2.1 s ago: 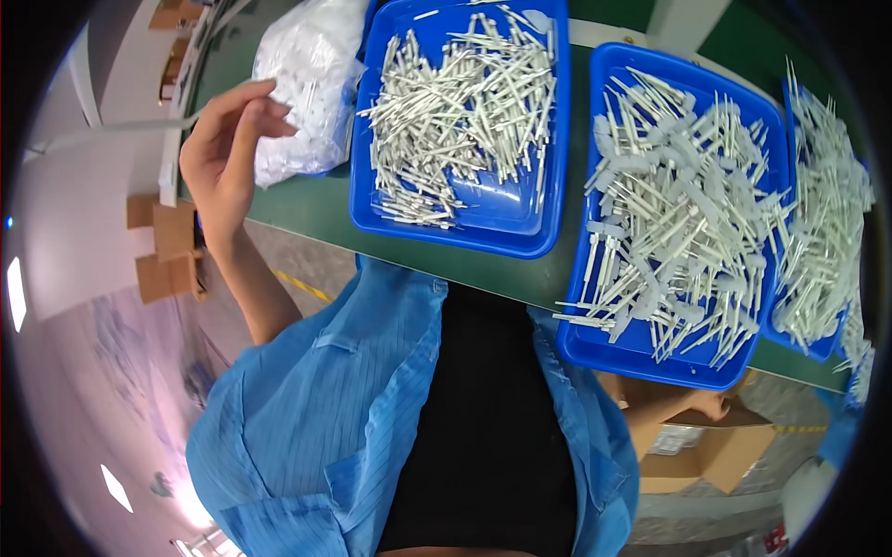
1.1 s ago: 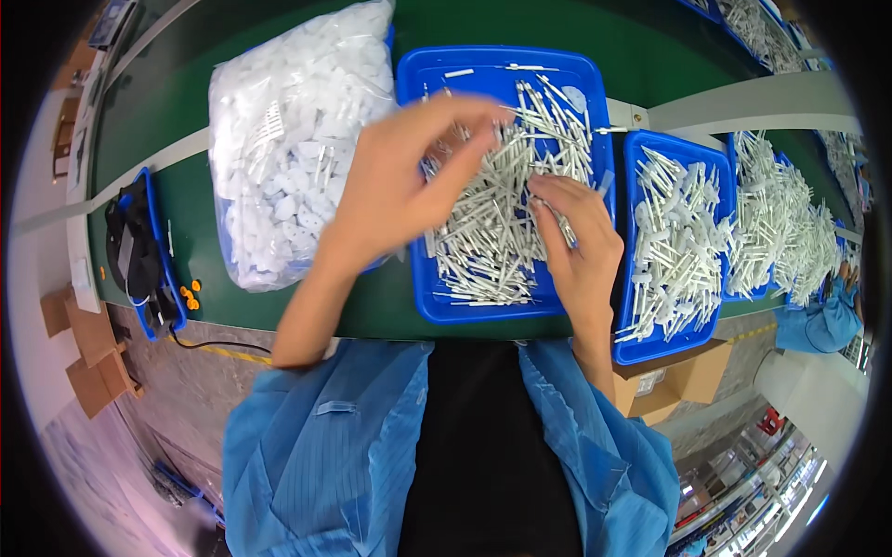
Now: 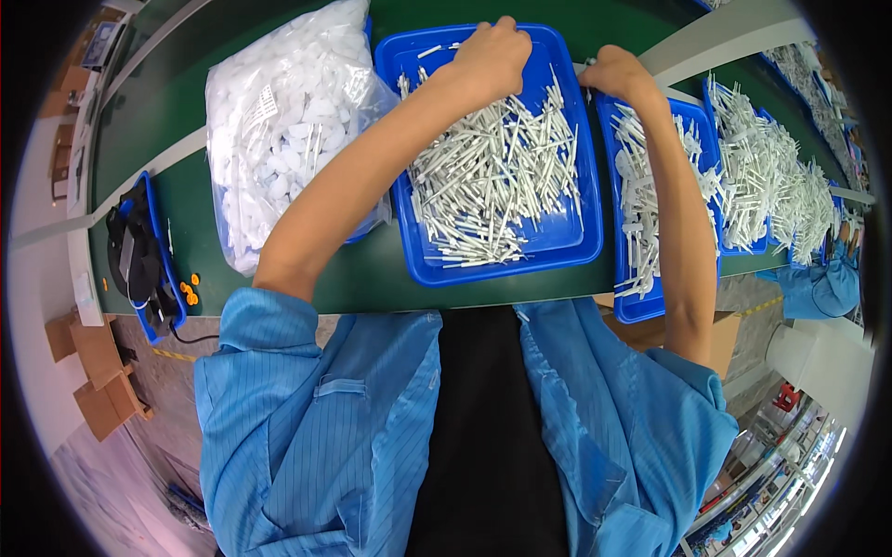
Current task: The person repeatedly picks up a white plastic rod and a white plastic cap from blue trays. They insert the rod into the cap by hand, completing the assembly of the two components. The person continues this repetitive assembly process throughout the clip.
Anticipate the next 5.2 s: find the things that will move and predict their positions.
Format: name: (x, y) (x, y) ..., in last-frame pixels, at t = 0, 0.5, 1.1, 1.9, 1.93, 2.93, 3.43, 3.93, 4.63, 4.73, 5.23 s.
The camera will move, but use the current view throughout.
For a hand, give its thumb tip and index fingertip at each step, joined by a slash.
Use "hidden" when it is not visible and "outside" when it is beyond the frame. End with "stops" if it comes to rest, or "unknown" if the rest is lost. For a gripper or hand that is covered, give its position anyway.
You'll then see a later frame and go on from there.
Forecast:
white half-round plastic cap: hidden (483, 114) (460, 136) (474, 129) (474, 128) (484, 158) (492, 161) (491, 162) (493, 166) (474, 153) (493, 171)
white plastic rod: (614, 174) (595, 185) (504, 158) (489, 150) (490, 149) (497, 171) (506, 187) hidden hidden hidden hidden
left hand: (517, 70)/(520, 54) (486, 121)/(494, 106) (467, 148)/(461, 118) (456, 153)/(449, 123) (457, 153)/(450, 123) (466, 159)/(456, 149) (496, 189)/(488, 138) (487, 194)/(478, 155) (489, 188)/(490, 140) (494, 192)/(495, 144) (490, 198)/(489, 187)
right hand: (587, 73)/(594, 68) (566, 197)/(558, 170) (487, 159)/(478, 146) (482, 165)/(489, 159) (483, 163)/(490, 159) (474, 185)/(484, 166) (489, 190)/(487, 166) (491, 198)/(485, 177) (483, 204)/(480, 176) (484, 203)/(481, 177) (501, 193)/(489, 178)

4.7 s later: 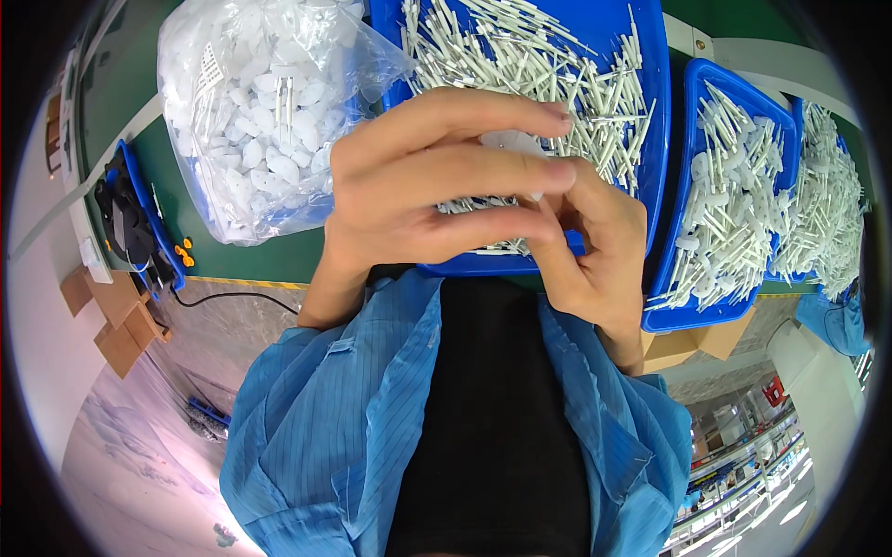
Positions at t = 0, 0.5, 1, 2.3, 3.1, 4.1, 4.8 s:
white half-round plastic cap: (513, 143) (538, 167) (489, 178) (501, 115) (518, 172) (534, 149) (551, 147)
white plastic rod: hidden hidden (598, 78) (525, 135) (537, 194) (545, 174) (515, 153)
left hand: (533, 203)/(550, 143) (526, 203)/(529, 197) (502, 220)/(479, 165) (487, 139)/(474, 97) (516, 204)/(496, 134) (519, 188)/(504, 142) (523, 171)/(516, 141)
right hand: (518, 206)/(518, 173) (543, 206)/(530, 175) (603, 104)/(605, 92) (511, 160)/(522, 157) (485, 184)/(510, 164) (529, 186)/(537, 163) (602, 98)/(615, 125)

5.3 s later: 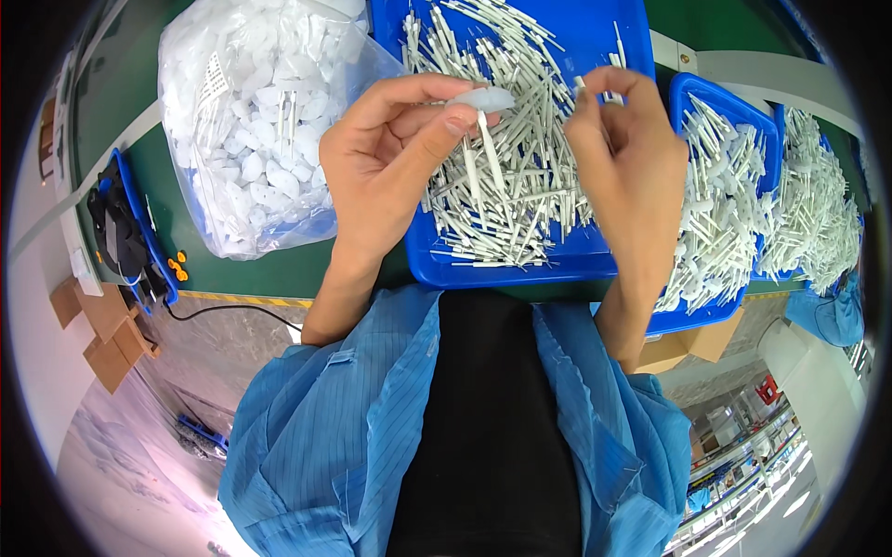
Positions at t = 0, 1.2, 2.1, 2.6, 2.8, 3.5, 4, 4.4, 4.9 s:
white half-round plastic cap: (482, 100) (488, 110) (492, 136) (498, 150) (494, 156) (509, 189) (501, 183) (512, 186) (768, 227)
white plastic rod: (471, 174) (474, 172) (486, 194) (484, 209) (483, 214) hidden hidden hidden hidden
white plastic rod: (492, 156) (488, 163) (495, 195) (494, 212) (494, 218) hidden hidden hidden hidden
white plastic rod: (581, 88) (527, 158) (523, 163) (525, 164) (518, 170) hidden hidden hidden hidden
left hand: (459, 120)/(460, 85) (462, 133)/(465, 94) (471, 147)/(470, 122) (496, 174)/(484, 136) (489, 178)/(480, 138) (519, 215)/(513, 155) (507, 213)/(491, 164) (497, 210)/(513, 196) (343, 392)/(373, 272)
right hand: (579, 105)/(584, 97) (501, 167)/(517, 151) (511, 185)/(520, 174) (515, 182)/(520, 175) (511, 196)/(510, 190) (504, 202)/(515, 181) (511, 202)/(513, 169) (513, 195)/(501, 159) (801, 248)/(779, 222)

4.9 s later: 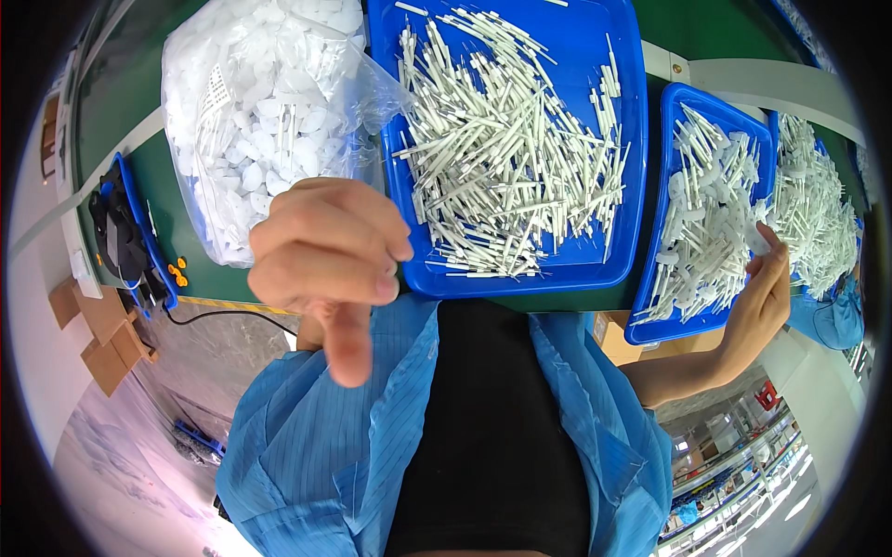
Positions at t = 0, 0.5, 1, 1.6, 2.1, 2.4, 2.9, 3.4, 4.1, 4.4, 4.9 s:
white cap with two rods: (287, 128) (291, 170) (301, 236) (447, 150) (468, 161) (477, 168) (483, 170) (488, 181) (491, 198) (482, 195) (496, 190)
white plastic rod: hidden hidden hidden (516, 204) (496, 169) (503, 183) (510, 187) (516, 185) hidden hidden hidden
left hand: (338, 395)/(368, 280) (296, 112)/(276, 85) (283, 247)/(288, 172) (409, 115)/(430, 112) (440, 141)/(445, 129) (469, 174)/(446, 141) (472, 187)/(451, 151) (478, 197)/(469, 159) (501, 231)/(485, 168) (480, 222)/(467, 169) (490, 222)/(471, 166)
right hand: (791, 253)/(769, 228) (523, 149)/(536, 162) (538, 73)/(552, 71) (516, 219)/(518, 181) (495, 197)/(498, 170) (499, 203)/(504, 194) (503, 211)/(511, 203) (507, 211)/(496, 211) (481, 216)/(491, 189) (501, 207)/(501, 185) (501, 205)/(499, 183)

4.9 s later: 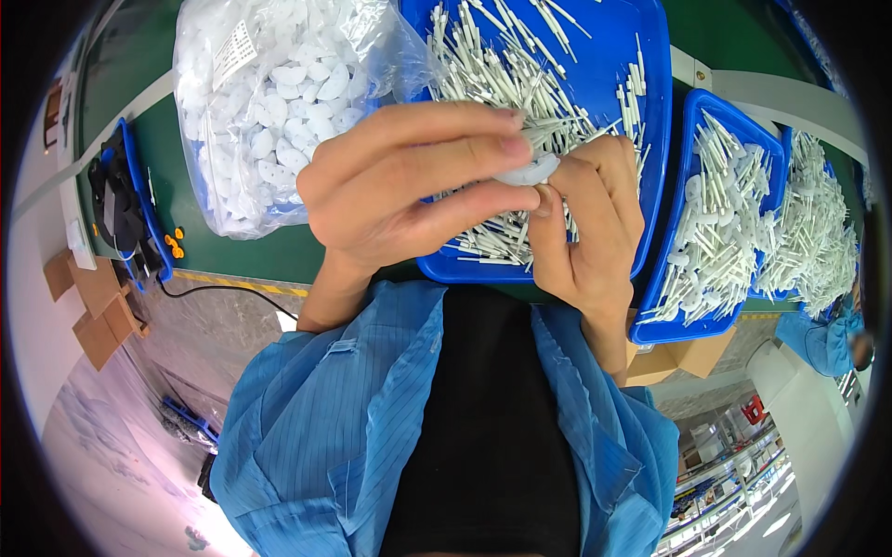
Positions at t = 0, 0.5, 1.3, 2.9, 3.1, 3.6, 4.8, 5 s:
white cap with two rods: (527, 171) (509, 172) (528, 164) (552, 189) (554, 189) (766, 231) hidden hidden
left hand: (519, 203)/(509, 142) (517, 207)/(519, 137) (524, 188)/(527, 133) (543, 205)/(534, 156) (542, 204)/(514, 163) (485, 218)/(384, 78) (346, 94)/(280, 13) (337, 71)/outside
right hand: (528, 189)/(530, 165) (525, 193)/(526, 179) (536, 187)/(536, 165) (585, 185)/(556, 157) (582, 184)/(558, 157) (783, 267)/(768, 221) (551, 176)/(533, 165) (549, 177)/(530, 166)

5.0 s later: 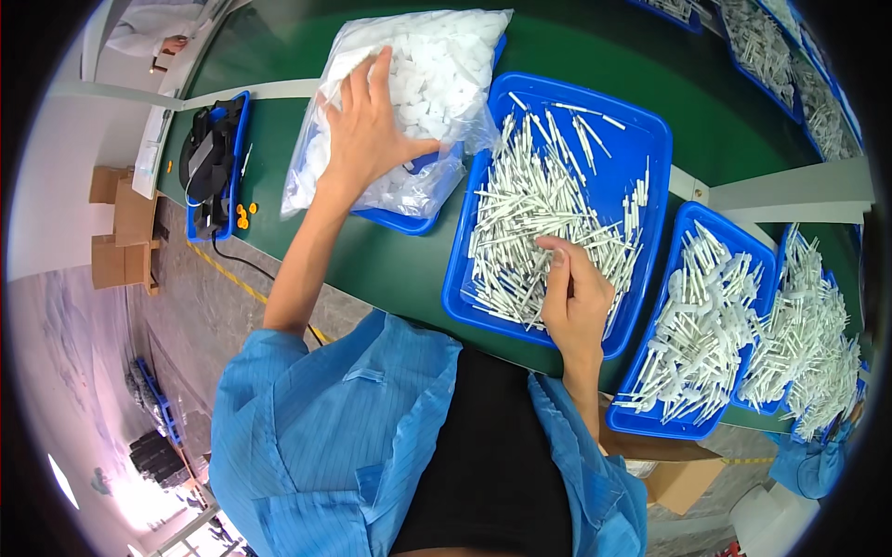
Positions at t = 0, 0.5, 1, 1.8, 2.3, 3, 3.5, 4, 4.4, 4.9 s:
handful of white plastic caps: hidden (437, 99) (405, 130) (381, 122) (554, 170) (572, 162) stops
white plastic rod: hidden hidden hidden hidden (646, 177) (550, 254) (602, 207) (545, 209) stops
white half-round plastic cap: hidden hidden hidden hidden hidden (505, 205) (518, 189) (536, 180) (537, 179) (536, 187)
left hand: (433, 141)/(394, 52) (442, 132)/(439, 56) (409, 143)/(405, 96) (420, 123)/(419, 64) (578, 189)/(578, 138) (517, 220)/(549, 167) (507, 198)/(517, 180) (522, 194)/(531, 167) (521, 193)/(525, 165) (519, 203)/(523, 177)
right hand: (559, 253)/(548, 242) (566, 252)/(555, 241) (565, 251)/(553, 240) (567, 123)/(576, 118) (646, 168)/(646, 154) (549, 259)/(547, 244) (595, 210)/(595, 195) (532, 222)/(542, 219) (531, 222)/(544, 220) (531, 224)/(538, 224)

